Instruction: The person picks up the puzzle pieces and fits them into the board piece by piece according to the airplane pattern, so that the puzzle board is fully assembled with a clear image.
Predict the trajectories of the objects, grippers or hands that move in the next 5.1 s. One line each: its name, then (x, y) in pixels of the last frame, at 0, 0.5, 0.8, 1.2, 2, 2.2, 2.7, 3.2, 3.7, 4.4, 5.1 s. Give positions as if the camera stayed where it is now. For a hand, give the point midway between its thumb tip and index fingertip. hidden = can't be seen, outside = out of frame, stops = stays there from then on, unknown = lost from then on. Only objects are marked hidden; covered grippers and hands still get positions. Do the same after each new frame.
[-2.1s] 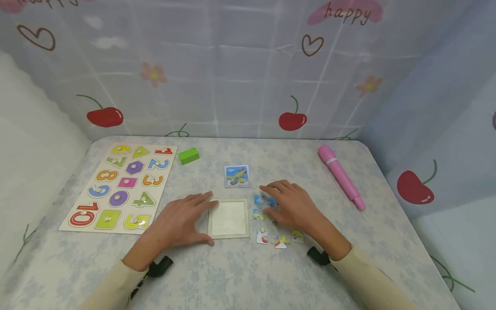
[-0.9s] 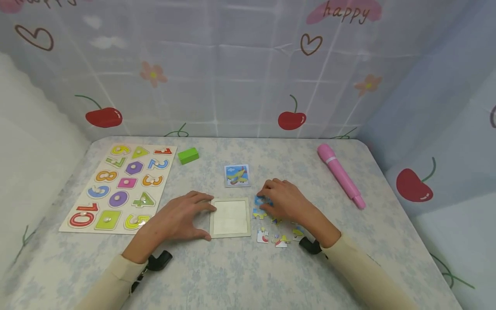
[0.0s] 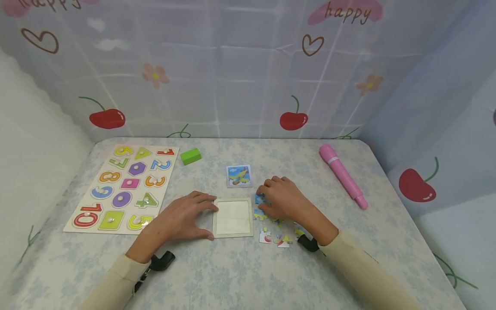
blue corner puzzle piece with cloud: (259, 199) (244, 203) (234, 206) (227, 207) (221, 207) stops
right hand: (260, 201) (246, 204) (236, 207) (229, 209) (223, 209) (223, 210) (229, 206) (249, 197) (268, 196) (278, 201) (275, 201)

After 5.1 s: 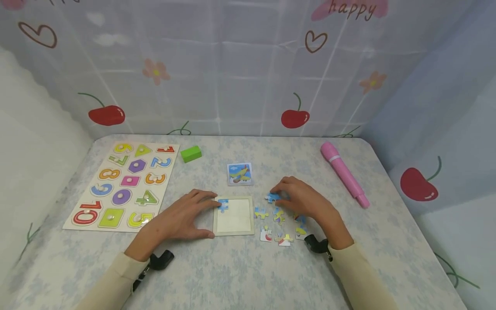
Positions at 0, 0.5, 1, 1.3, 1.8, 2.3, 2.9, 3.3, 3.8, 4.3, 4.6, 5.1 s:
blue sky edge puzzle piece: (272, 198) (257, 195) (245, 195) (241, 197) (234, 202) stops
right hand: (276, 200) (260, 198) (247, 197) (244, 200) (238, 205) (236, 206) (240, 205) (249, 204) (262, 200) (274, 199) (281, 200) (290, 202)

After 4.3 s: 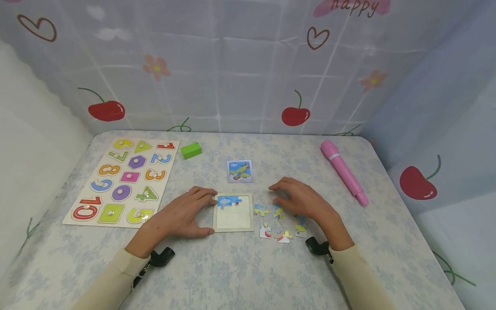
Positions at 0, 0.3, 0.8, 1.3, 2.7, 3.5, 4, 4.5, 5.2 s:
corner puzzle piece with red airplane tail: (293, 198) (293, 198) (293, 198) (293, 199) (274, 189) (260, 190) (253, 195) (248, 197) (245, 199)
right hand: (274, 197) (281, 198) (290, 199) (293, 203) (273, 193) (260, 194) (253, 199) (248, 202) (245, 204)

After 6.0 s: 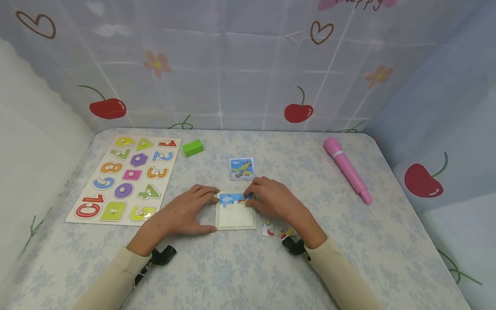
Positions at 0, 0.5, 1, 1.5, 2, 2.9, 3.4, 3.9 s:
blue and yellow edge puzzle piece: (263, 208) (263, 208) (263, 208) (263, 208) (265, 204) (249, 200) (240, 203) (230, 209)
right hand: (249, 201) (260, 197) (264, 207) (265, 210) (268, 206) (253, 202) (242, 203) (233, 209)

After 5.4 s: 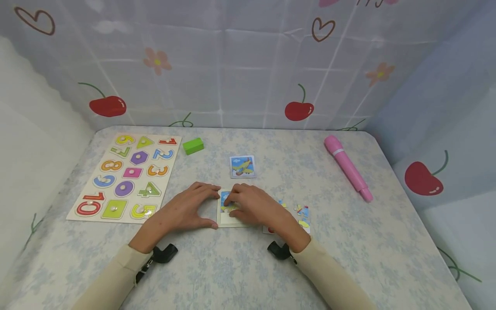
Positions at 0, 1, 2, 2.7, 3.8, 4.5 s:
puzzle piece with yellow airplane body: (281, 204) (281, 204) (281, 204) (282, 209) (270, 201) (255, 196)
right hand: (229, 211) (262, 201) (281, 211) (282, 212) (271, 206) (256, 201)

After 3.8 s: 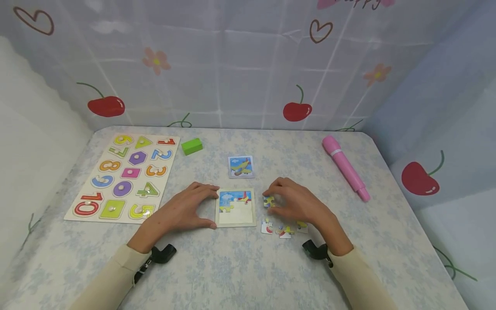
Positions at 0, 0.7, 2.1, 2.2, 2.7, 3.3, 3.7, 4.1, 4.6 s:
puzzle piece with yellow airplane body: (269, 201) (254, 196) (237, 205) stops
right hand: (269, 205) (254, 200) (237, 210) (236, 210) (235, 210) (240, 207) (248, 202) (262, 201) (276, 200)

